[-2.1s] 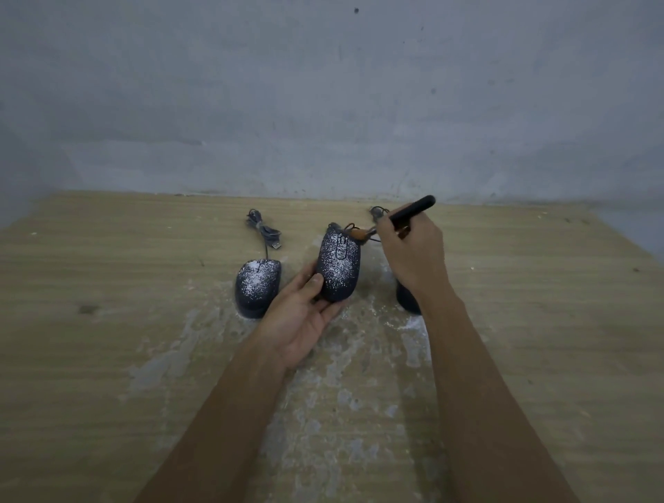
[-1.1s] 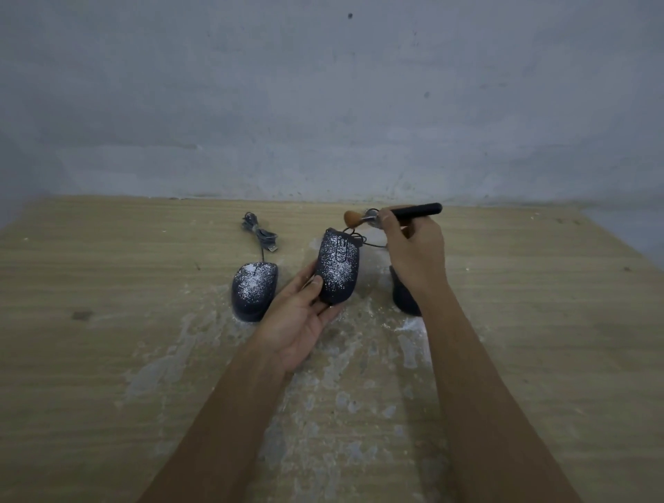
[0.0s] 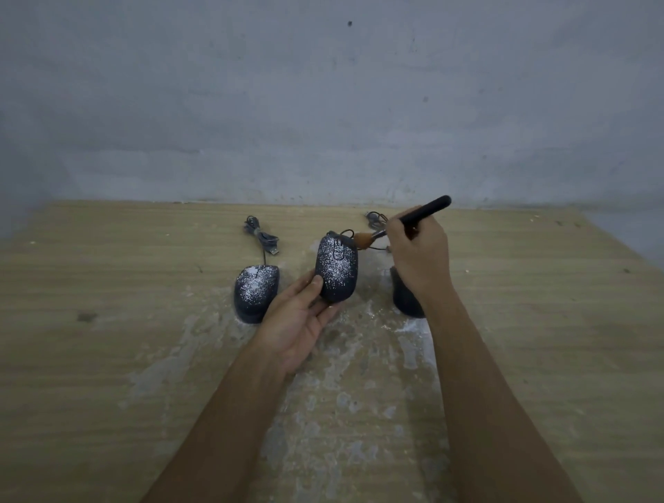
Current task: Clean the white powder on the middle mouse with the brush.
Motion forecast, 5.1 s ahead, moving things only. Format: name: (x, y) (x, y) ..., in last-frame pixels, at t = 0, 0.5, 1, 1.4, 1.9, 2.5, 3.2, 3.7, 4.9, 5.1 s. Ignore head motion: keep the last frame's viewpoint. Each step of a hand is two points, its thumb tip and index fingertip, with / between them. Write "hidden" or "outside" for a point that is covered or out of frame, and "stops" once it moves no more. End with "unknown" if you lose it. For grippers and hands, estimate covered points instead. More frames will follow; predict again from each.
black makeup brush with orange bristles: (404, 221) (399, 228) (393, 219) (385, 226) (394, 222) (397, 222) (390, 224) (383, 214) (380, 222) (395, 215)
right hand: (391, 216)/(390, 227) (387, 223)/(384, 233) (382, 215)/(376, 221) (374, 221)/(371, 227) (383, 218)/(379, 226) (384, 217)/(381, 225) (378, 216)/(376, 224) (373, 209)/(370, 213) (367, 217)/(367, 224) (380, 210)/(377, 215)

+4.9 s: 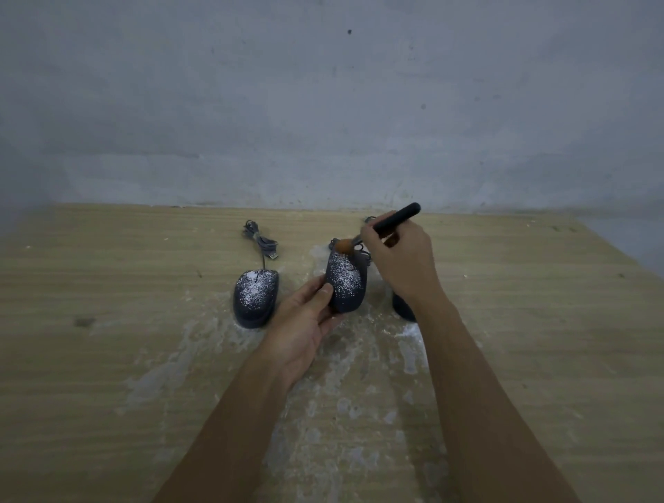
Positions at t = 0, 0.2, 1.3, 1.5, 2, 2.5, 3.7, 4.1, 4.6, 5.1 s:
black makeup brush with orange bristles: (380, 227) (394, 220) (368, 228) (399, 217) (389, 225) (371, 225) (402, 222) (390, 230) stops
black wired computer mouse: (347, 278) (346, 278) (350, 280) (347, 278) (347, 280) (350, 281) (341, 277) (340, 277) (337, 276) (333, 272)
left hand: (332, 288)/(334, 276) (332, 288)/(335, 277) (335, 288)/(339, 273) (332, 287)/(336, 276) (332, 287)/(340, 278) (334, 286)/(341, 276) (326, 286)/(331, 278) (324, 284)/(331, 278) (323, 283)/(331, 277) (318, 279)/(328, 274)
right hand: (367, 222)/(367, 229) (379, 216)/(376, 220) (356, 225)/(357, 229) (385, 212)/(382, 218) (372, 220)/(372, 228) (359, 221)/(357, 226) (388, 218)/(386, 226) (376, 228)/(376, 237) stops

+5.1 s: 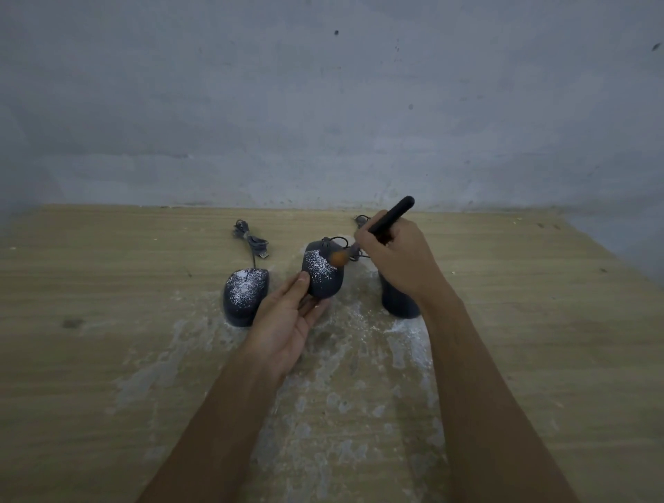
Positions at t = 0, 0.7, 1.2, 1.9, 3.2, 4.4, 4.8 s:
black makeup brush with orange bristles: (375, 229) (389, 223) (383, 225) (391, 225) (374, 238) (382, 220) (377, 224)
black wired computer mouse: (323, 270) (325, 270) (332, 272) (330, 272) (321, 269) (335, 273) (341, 277)
left hand: (308, 276)/(317, 271) (310, 277)/(318, 272) (317, 280)/(324, 272) (315, 277)/(322, 271) (309, 276)/(315, 269) (321, 282)/(326, 273) (327, 283)/(335, 276)
right hand: (360, 229)/(362, 238) (375, 218)/(374, 229) (369, 218)/(369, 228) (376, 219)/(373, 228) (355, 240)/(357, 249) (365, 217)/(365, 225) (360, 221)/(359, 227)

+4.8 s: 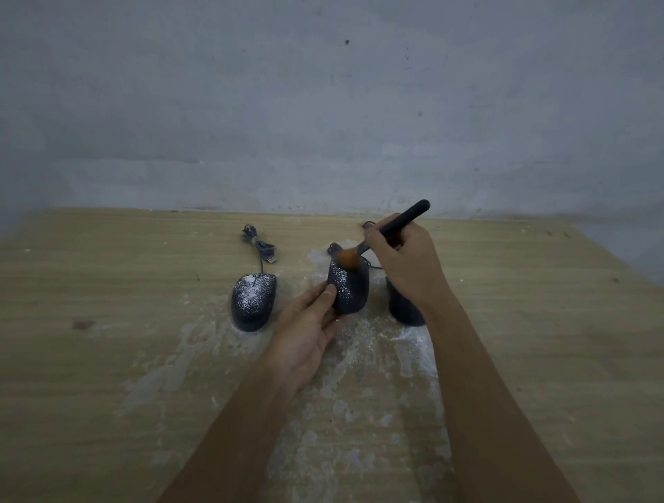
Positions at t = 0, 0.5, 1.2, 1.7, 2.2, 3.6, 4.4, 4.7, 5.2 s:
black makeup brush with orange bristles: (385, 231) (371, 227) (362, 229) (383, 224) (355, 239) (380, 228) (396, 247) (393, 245) (365, 249)
black wired computer mouse: (349, 283) (353, 285) (351, 283) (346, 280) (347, 281) (340, 274) stops
left hand: (334, 289)/(343, 282) (338, 291)/(347, 283) (336, 290)/(344, 283) (332, 284)/(339, 279) (335, 286)/(342, 278) (326, 282)/(335, 275) (320, 290)/(327, 279) stops
right hand: (368, 228)/(367, 234) (358, 223)/(356, 227) (349, 229)/(347, 232) (367, 221)/(367, 227) (338, 240)/(338, 243) (363, 231)/(362, 240) (380, 241)/(381, 255) (378, 239)/(377, 250) (349, 247)/(350, 258)

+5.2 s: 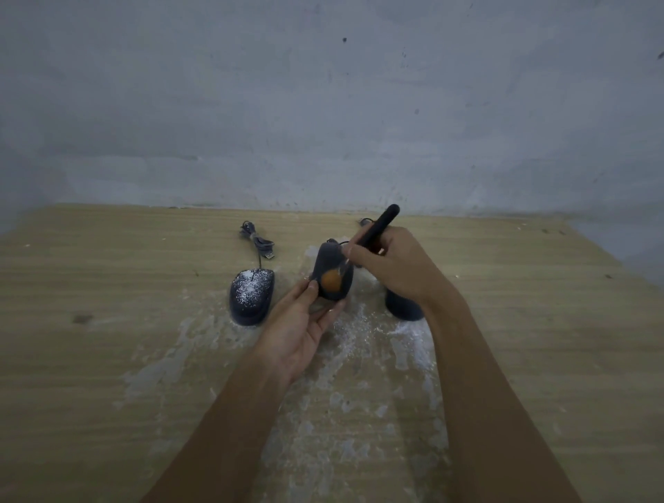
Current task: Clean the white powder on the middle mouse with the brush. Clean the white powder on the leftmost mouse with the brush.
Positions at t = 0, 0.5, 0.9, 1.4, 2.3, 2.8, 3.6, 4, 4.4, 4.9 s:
black makeup brush with orange bristles: (362, 244) (350, 237) (363, 252) (394, 223) (365, 227) (371, 227) (415, 256) (418, 260) (412, 264) (374, 266)
black wired computer mouse: (333, 271) (334, 271) (327, 269) (335, 273) (343, 280) (343, 280) (330, 286) (335, 288) (337, 297) (337, 297)
left hand: (319, 283)/(328, 276) (319, 290)/(328, 271) (314, 286)/(333, 277) (322, 290)/(335, 285) (332, 295)/(336, 276) (329, 290)/(335, 279) (314, 295)/(318, 296) (317, 297)/(319, 300) (308, 308)/(325, 310) (283, 301)/(297, 301)
right hand: (346, 242)/(347, 253) (334, 242)/(335, 248) (347, 255)/(348, 262) (380, 221)/(377, 226) (349, 227)/(357, 239) (352, 225)/(355, 235) (398, 250)/(396, 261) (402, 253)/(402, 265) (395, 256)/(396, 271) (359, 257)/(357, 262)

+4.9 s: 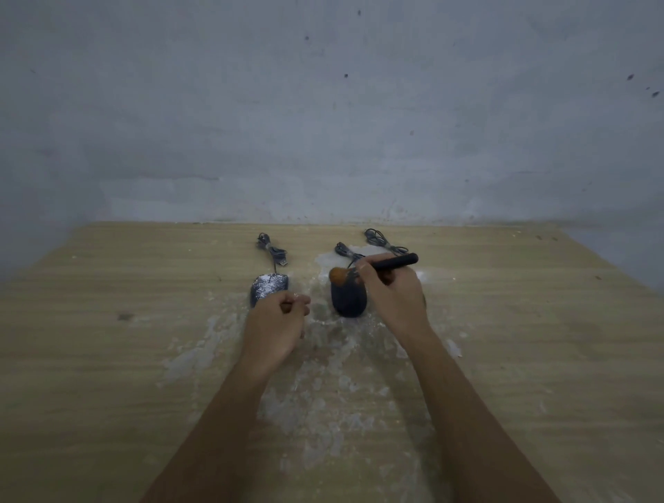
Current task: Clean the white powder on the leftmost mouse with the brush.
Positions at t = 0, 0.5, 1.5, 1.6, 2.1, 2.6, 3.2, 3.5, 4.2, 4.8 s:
black makeup brush with orange bristles: (376, 267) (325, 273) (330, 245) (327, 241) (318, 231) (313, 233) (313, 229) (314, 228) (317, 235) (309, 235)
black wired computer mouse: (268, 294) (268, 295) (270, 289) (270, 290) (270, 282) (271, 281) (272, 281) (273, 279) (270, 278) (267, 277)
left hand: (297, 299)/(309, 298) (280, 303)/(237, 290) (257, 286)/(266, 287) (257, 289)/(267, 290) (255, 292)/(266, 287) (256, 291)/(267, 286) (257, 290)/(266, 282) (258, 288)/(267, 278) (254, 283)/(266, 278) (251, 282)/(266, 277)
right hand: (362, 259)/(360, 264) (313, 265)/(308, 276) (317, 240)/(311, 250) (315, 237)/(309, 245) (307, 229)/(301, 236) (302, 230)/(299, 237) (301, 227)/(301, 229) (303, 226)/(300, 229) (305, 236)/(303, 243) (297, 235)/(295, 242)

